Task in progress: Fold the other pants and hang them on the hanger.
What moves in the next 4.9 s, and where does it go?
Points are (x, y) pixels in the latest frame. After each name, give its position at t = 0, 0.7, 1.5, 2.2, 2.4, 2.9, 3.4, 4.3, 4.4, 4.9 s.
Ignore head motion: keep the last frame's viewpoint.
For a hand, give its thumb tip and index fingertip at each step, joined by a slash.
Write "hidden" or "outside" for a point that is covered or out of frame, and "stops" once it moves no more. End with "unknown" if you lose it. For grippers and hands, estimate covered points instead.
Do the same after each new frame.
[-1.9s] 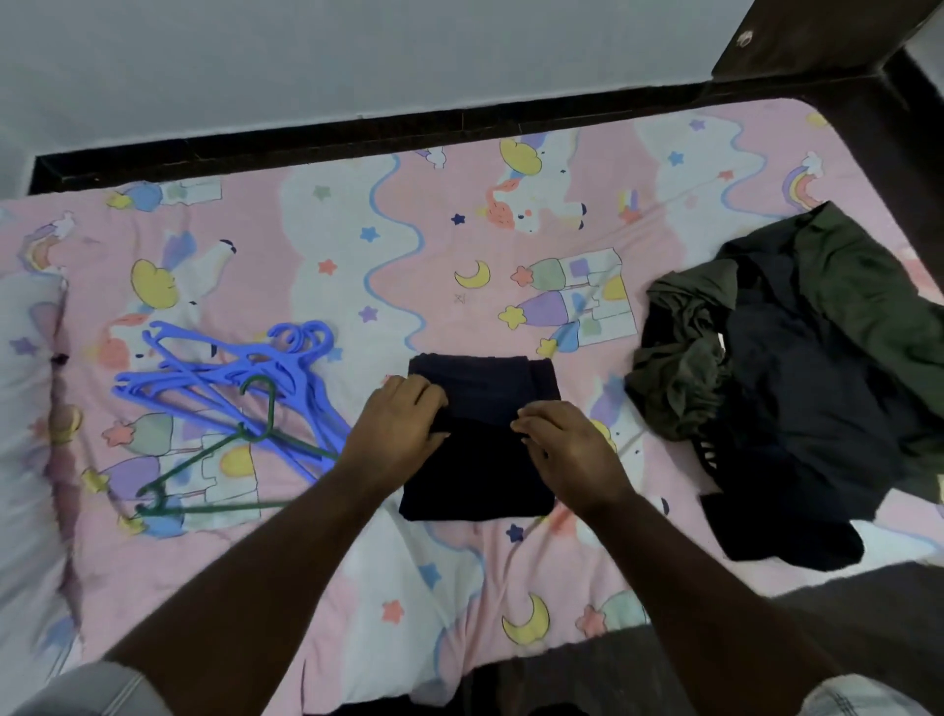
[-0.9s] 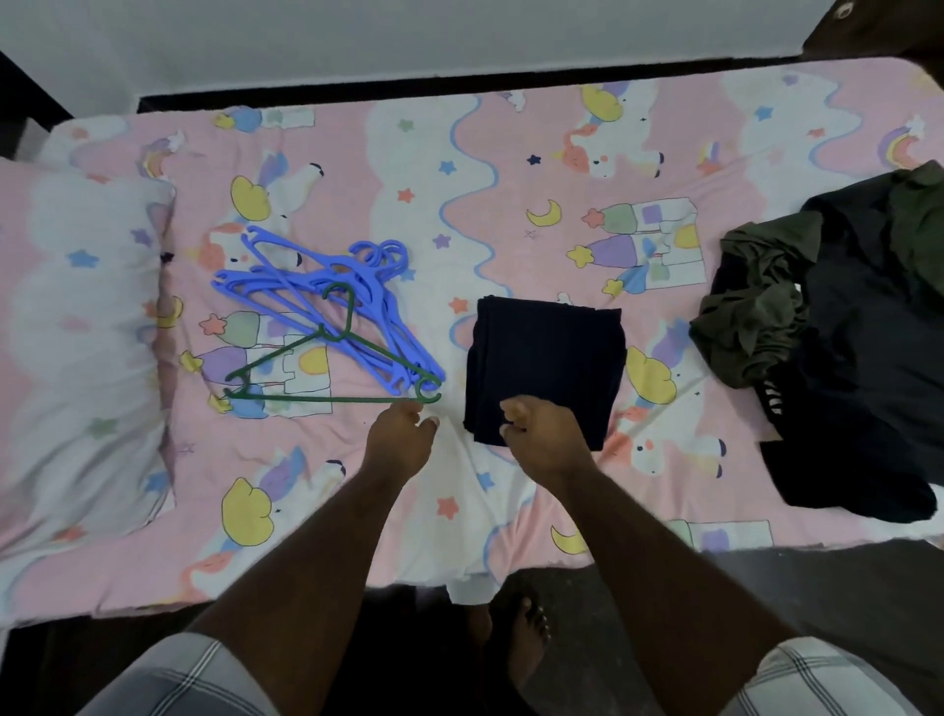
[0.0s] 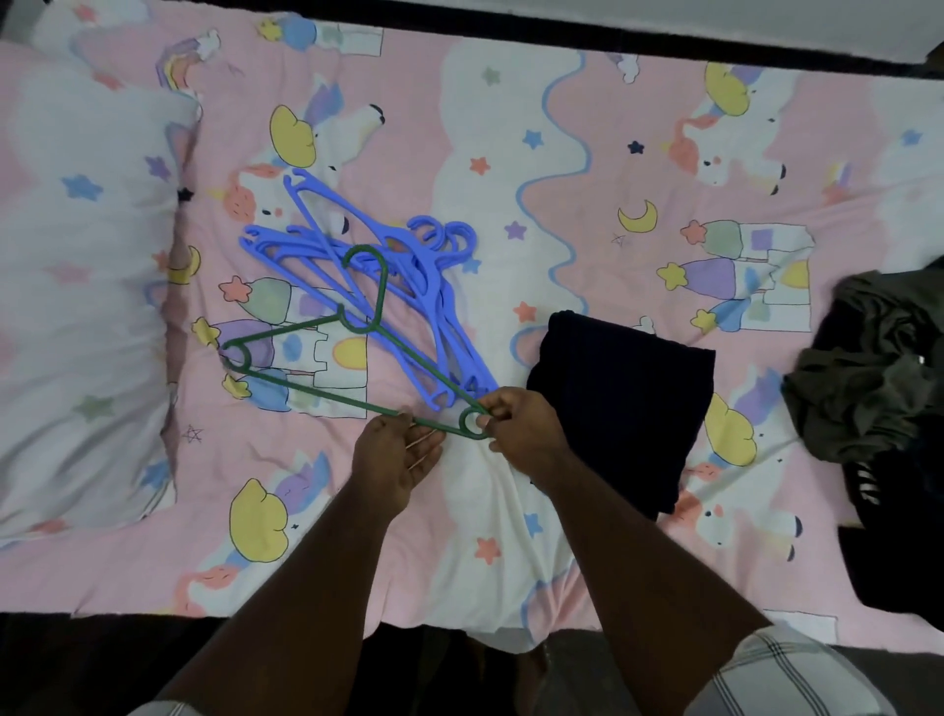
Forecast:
green plastic hanger: (356, 334) (577, 392) (583, 429) (595, 430) (598, 437) (587, 444) (592, 432) (629, 399) (625, 397) (634, 385)
left hand: (410, 411)/(418, 415) (542, 487)/(542, 476) (568, 499)/(563, 481) (574, 461)/(568, 460) (563, 464)/(562, 464) (539, 446)/(554, 467) (579, 461)/(568, 466) (522, 416)/(530, 425) (519, 411)/(521, 408) (555, 382)/(555, 379)
right hand: (482, 420)/(481, 413) (683, 502)/(677, 486) (695, 519)/(684, 500) (702, 503)/(691, 488) (708, 510)/(694, 492) (706, 506)/(691, 486) (709, 501)/(695, 483) (724, 469)/(721, 447) (723, 468)/(718, 448) (741, 457)/(729, 451)

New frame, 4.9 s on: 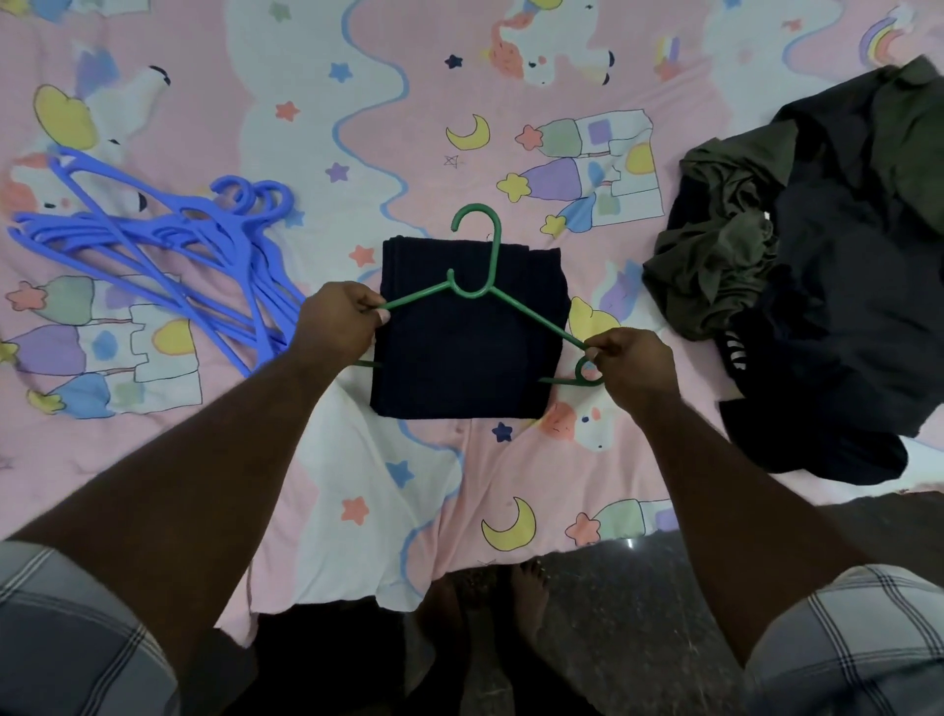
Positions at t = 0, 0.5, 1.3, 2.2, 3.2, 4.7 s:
green plastic hanger: (468, 300) (469, 274) (469, 273) (463, 269) (462, 209) (457, 223)
left hand: (384, 315)/(384, 312) (391, 254)/(382, 263) (401, 268)/(457, 307) (366, 292)/(370, 290) (372, 229)/(377, 228) (379, 296)/(394, 314)
right hand: (597, 350)/(587, 349) (594, 288)/(590, 285) (568, 326)/(537, 337) (579, 308)/(572, 310) (571, 235)/(576, 234) (528, 303)/(543, 307)

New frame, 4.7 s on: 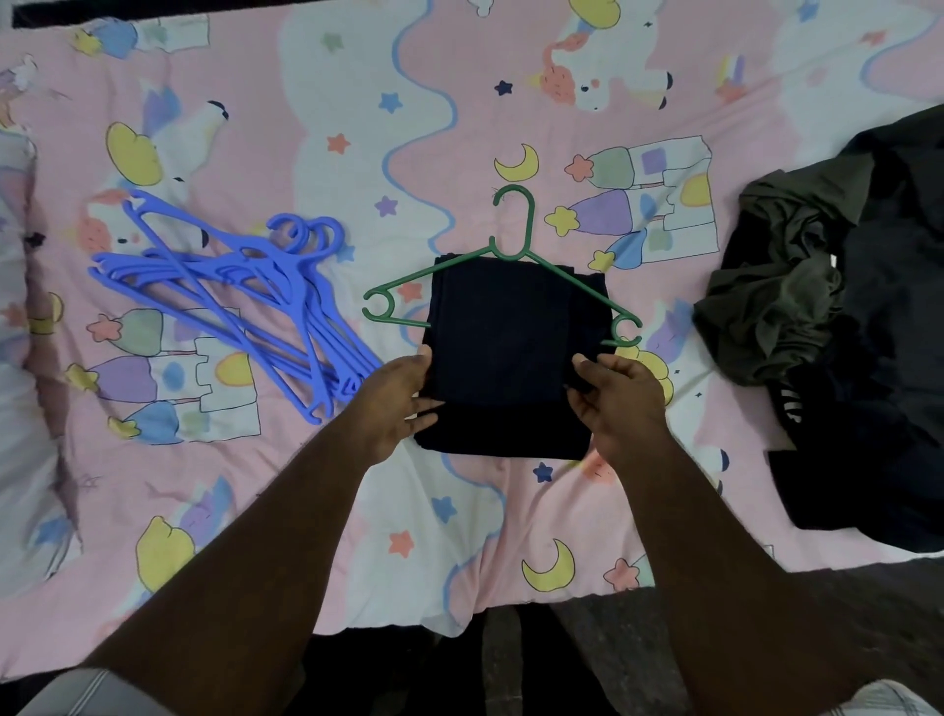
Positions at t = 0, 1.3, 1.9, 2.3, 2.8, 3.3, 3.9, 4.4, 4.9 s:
dark navy pants: (512, 356) (514, 356) (516, 359) (516, 364) (512, 380) stops
green plastic hanger: (506, 261) (506, 261) (506, 261) (506, 261) (506, 261) (506, 270) (528, 261) (503, 248) (507, 250)
left hand: (429, 347)/(441, 360) (406, 344)/(448, 368) (431, 356)/(452, 371) (436, 375)/(444, 378) (390, 388)/(404, 394) (386, 310)/(389, 313) (402, 301)/(405, 291) (383, 285)/(386, 268) (404, 273)/(413, 276)
right hand: (576, 358)/(591, 359) (590, 369)/(585, 364) (585, 407)/(590, 393) (589, 412)/(592, 393) (594, 430)/(601, 419) (628, 341)/(639, 329) (639, 312)/(636, 303) (623, 282)/(618, 271) (599, 273)/(599, 268)

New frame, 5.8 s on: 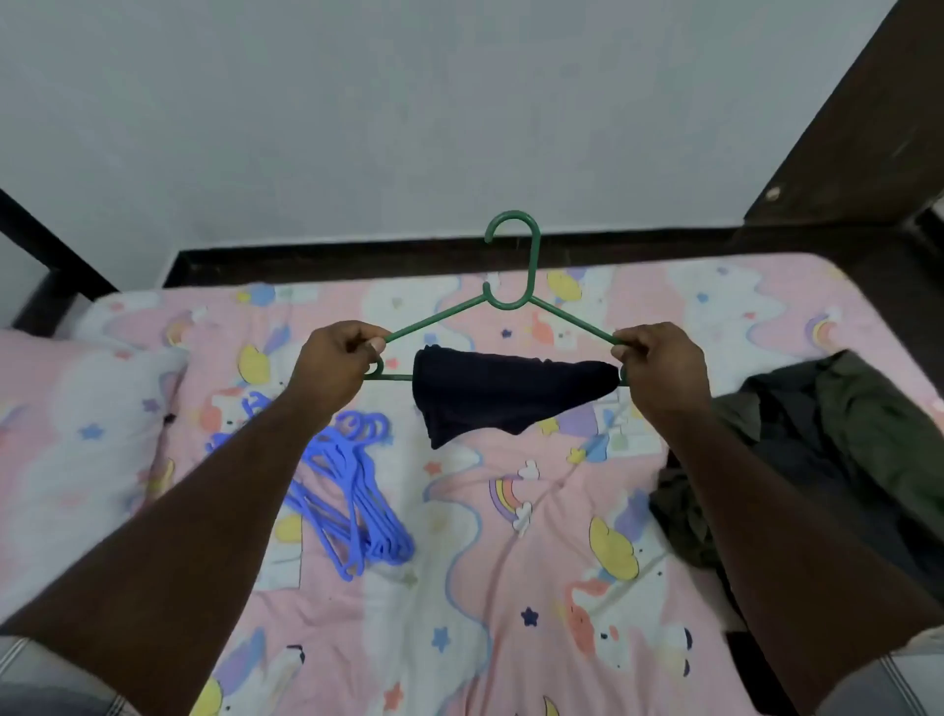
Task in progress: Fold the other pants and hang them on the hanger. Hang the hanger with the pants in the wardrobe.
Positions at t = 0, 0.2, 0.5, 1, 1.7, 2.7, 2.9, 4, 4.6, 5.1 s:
dark navy pants: (501, 391) (485, 322) (404, 293) (190, 15) hidden hidden hidden hidden hidden hidden
green plastic hanger: (506, 309) (494, 182) outside hidden hidden hidden hidden hidden hidden hidden
left hand: (376, 343)/(390, 340) (297, 231)/(321, 236) outside unknown
right hand: (627, 350)/(616, 341) (661, 245)/(643, 237) (772, 44)/(747, 29) unknown

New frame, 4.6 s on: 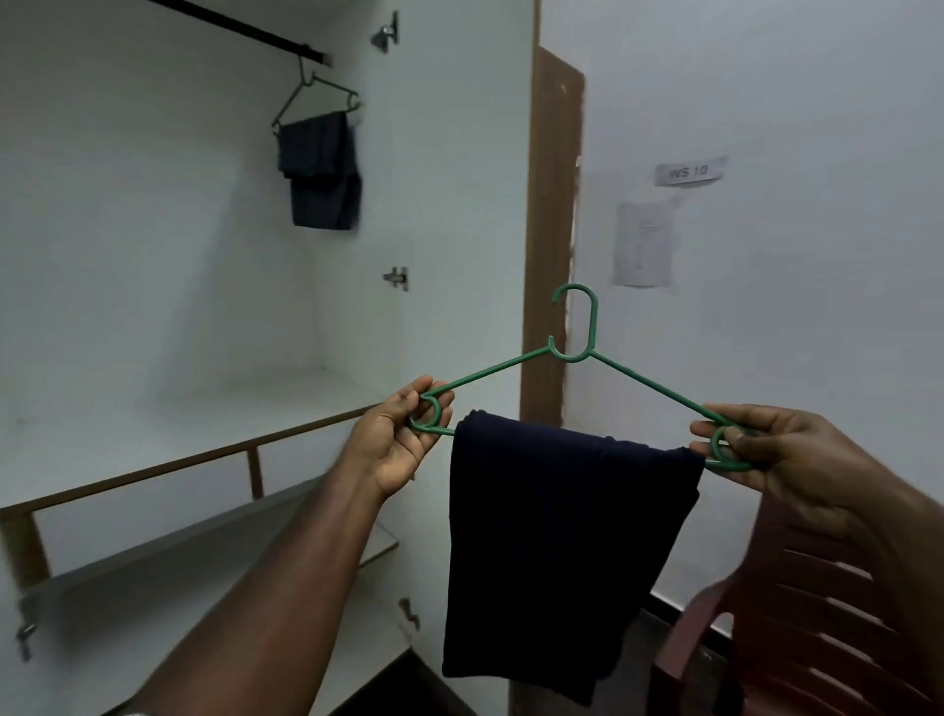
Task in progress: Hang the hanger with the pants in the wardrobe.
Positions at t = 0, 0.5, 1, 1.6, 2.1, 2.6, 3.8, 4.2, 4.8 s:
dark navy pants: (558, 549) (421, 510) (374, 462) (342, 421) (308, 367) (309, 323) (255, 284) (248, 275) (276, 239)
green plastic hanger: (569, 362) (408, 351) (363, 322) (328, 293) (295, 264) (293, 234) (247, 193) (235, 183) (263, 144)
left hand: (416, 401)/(433, 386) (289, 400)/(305, 381) (252, 363)/(267, 347) (233, 330)/(245, 317) (210, 292)/(220, 284) (212, 252)/(224, 256) (170, 204)/(183, 204) (156, 198)/(167, 197) (192, 171)/(193, 170)
right hand: (730, 443)/(701, 420) (531, 400)/(514, 383) (460, 352)/(449, 342) (414, 316)/(404, 309) (368, 287)/(359, 279) (357, 255)/(349, 246) (308, 223)/(301, 216) (301, 209)/(292, 203) (324, 164)/(317, 158)

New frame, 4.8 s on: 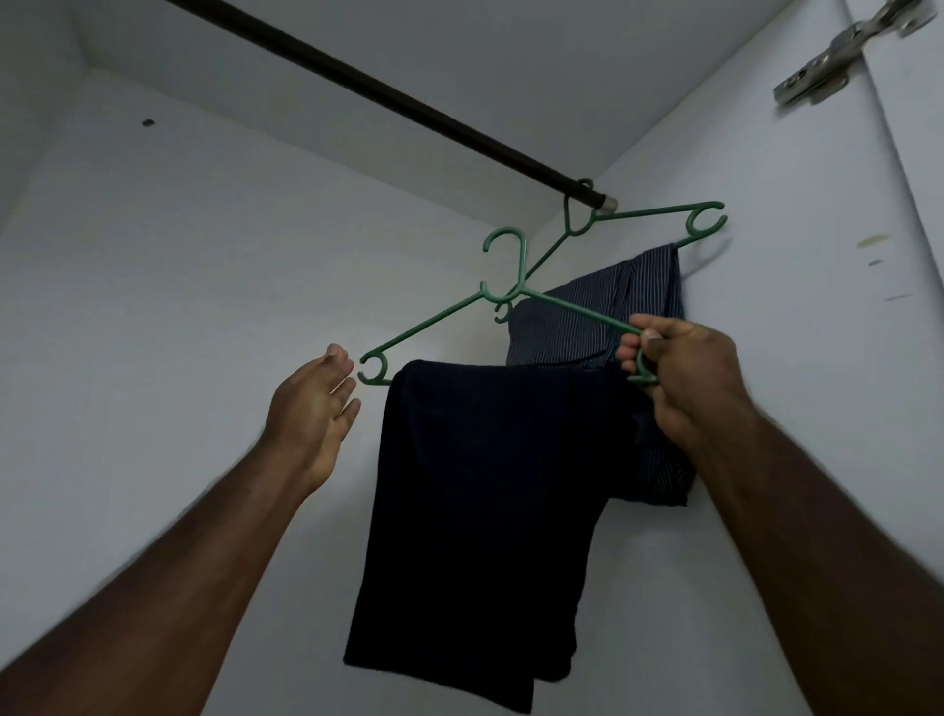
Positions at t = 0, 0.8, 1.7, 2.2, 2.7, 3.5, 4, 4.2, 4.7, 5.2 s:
dark navy pants: (484, 520) (494, 419) (515, 396) (531, 351) (535, 376) (534, 376) (537, 359) stops
green plastic hanger: (501, 301) (509, 249) (523, 223) (541, 194) (536, 221) stops
left hand: (341, 351)/(347, 354) (375, 293)/(423, 304) (339, 283)/(404, 291) (402, 269)/(448, 291) (417, 302)/(457, 326) (426, 309)/(463, 333) (464, 339)/(453, 331) (483, 380)/(458, 353) (627, 422)/(550, 348) outside
right hand: (643, 336)/(627, 324) (628, 259)/(609, 251) (642, 236)/(625, 223) (666, 197)/(640, 186) (642, 213)/(635, 207) (656, 218)/(665, 220) (645, 268)/(685, 216) (635, 337)/(663, 272) (697, 440)/(702, 319) outside

